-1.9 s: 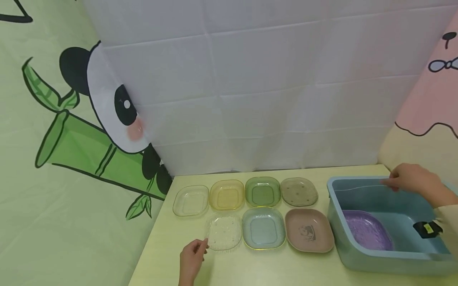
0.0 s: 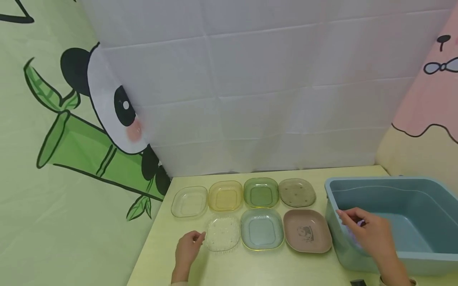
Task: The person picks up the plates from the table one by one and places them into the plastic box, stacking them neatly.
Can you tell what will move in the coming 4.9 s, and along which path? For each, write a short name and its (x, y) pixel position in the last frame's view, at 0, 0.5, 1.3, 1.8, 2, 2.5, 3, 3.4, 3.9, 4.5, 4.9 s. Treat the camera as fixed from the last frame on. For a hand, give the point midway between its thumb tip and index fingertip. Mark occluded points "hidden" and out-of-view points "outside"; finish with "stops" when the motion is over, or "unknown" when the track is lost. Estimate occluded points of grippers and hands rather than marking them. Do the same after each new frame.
clear textured plate: (223, 233) (223, 233) (223, 233) (224, 234) (223, 234) (219, 229) (221, 215) (223, 215) (235, 214) (253, 215) (263, 211)
left hand: (198, 235) (193, 236) (198, 241) (199, 243) (197, 244) (194, 238) (197, 227) (198, 226) (209, 223) (226, 225) (236, 222)
right hand: (333, 216) (335, 215) (343, 216) (342, 217) (342, 217) (340, 219) (340, 221) (335, 230) (333, 229) (330, 230) (318, 226)

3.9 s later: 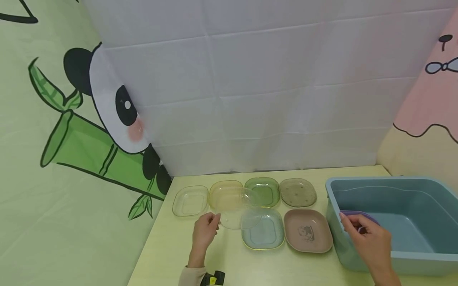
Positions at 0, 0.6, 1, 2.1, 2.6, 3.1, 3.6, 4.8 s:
clear textured plate: (239, 208) (256, 209) (266, 205) (282, 214) (283, 207) (293, 196) (316, 192) (368, 190)
left hand: (213, 218) (230, 220) (240, 217) (254, 224) (252, 222) (245, 229) (238, 233) (236, 232)
right hand: (335, 219) (333, 220) (321, 216) (299, 229) (302, 222) (312, 213) (334, 209) (393, 211)

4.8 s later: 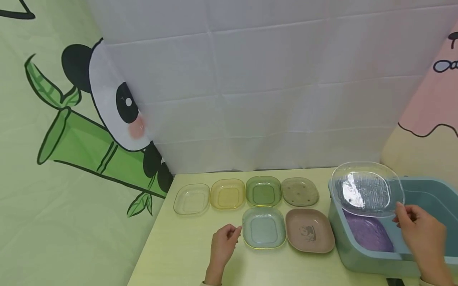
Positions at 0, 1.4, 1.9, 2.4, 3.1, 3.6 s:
clear textured plate: (367, 189) (387, 214) (383, 220) (380, 226) (378, 226) (372, 228)
left hand: (234, 230) (234, 233) (233, 235) (232, 237) stops
right hand: (391, 209) (413, 228) unknown

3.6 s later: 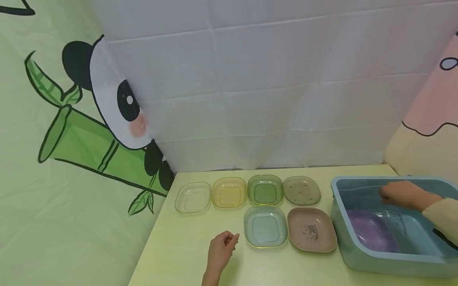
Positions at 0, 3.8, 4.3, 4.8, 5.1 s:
left hand: (231, 237) (227, 239) (226, 235) (226, 231) (222, 228)

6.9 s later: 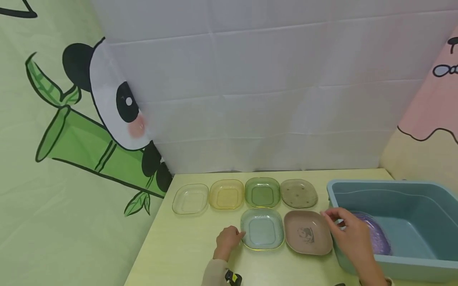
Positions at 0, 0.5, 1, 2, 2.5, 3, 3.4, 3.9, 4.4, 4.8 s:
translucent blue gold-rimmed plate: (262, 229) (262, 229) (261, 230) (265, 214) (279, 204) (282, 206) (281, 211) (289, 204) (303, 195) (322, 191)
left hand: (235, 235) (235, 237) (234, 236) (236, 223) (247, 215) (249, 217) (249, 219) (250, 220) (248, 226) (248, 227)
right hand: (317, 215) (316, 216) (317, 217) (310, 215) (303, 210) (297, 218) (300, 221) (309, 214) (326, 207) (346, 205)

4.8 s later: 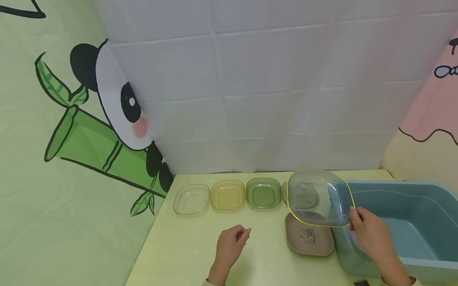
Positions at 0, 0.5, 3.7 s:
translucent blue gold-rimmed plate: (320, 199) (356, 194) hidden
left hand: (243, 233) (246, 231) (237, 241)
right hand: (345, 215) (380, 212) unknown

